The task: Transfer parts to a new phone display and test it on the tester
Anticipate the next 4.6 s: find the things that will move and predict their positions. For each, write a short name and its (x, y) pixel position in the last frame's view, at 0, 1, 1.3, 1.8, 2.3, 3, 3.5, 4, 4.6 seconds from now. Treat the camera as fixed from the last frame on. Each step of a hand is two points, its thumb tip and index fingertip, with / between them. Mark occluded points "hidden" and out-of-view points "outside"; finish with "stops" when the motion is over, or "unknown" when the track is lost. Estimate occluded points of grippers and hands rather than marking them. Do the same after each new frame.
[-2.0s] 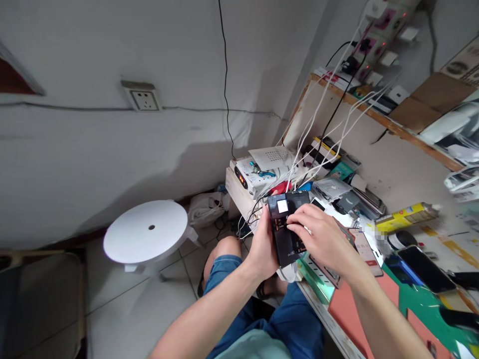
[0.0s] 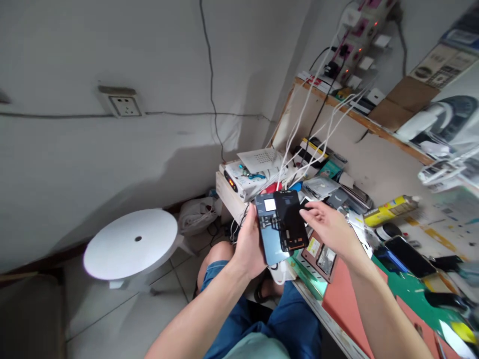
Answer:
blue-gray display tester: (272, 229) (283, 232) (288, 237) (290, 234) (290, 231) (293, 232) (292, 241) (293, 243) (297, 239)
black phone display panel: (291, 220) (369, 292) (401, 322) stops
left hand: (257, 202)/(272, 195) (271, 208)/(290, 204) (272, 213)/(295, 211) (281, 218)/(283, 202) (280, 220)/(281, 202) (292, 221)/(288, 206) (282, 219)/(286, 204) (279, 217)/(292, 212) (290, 235)/(285, 220)

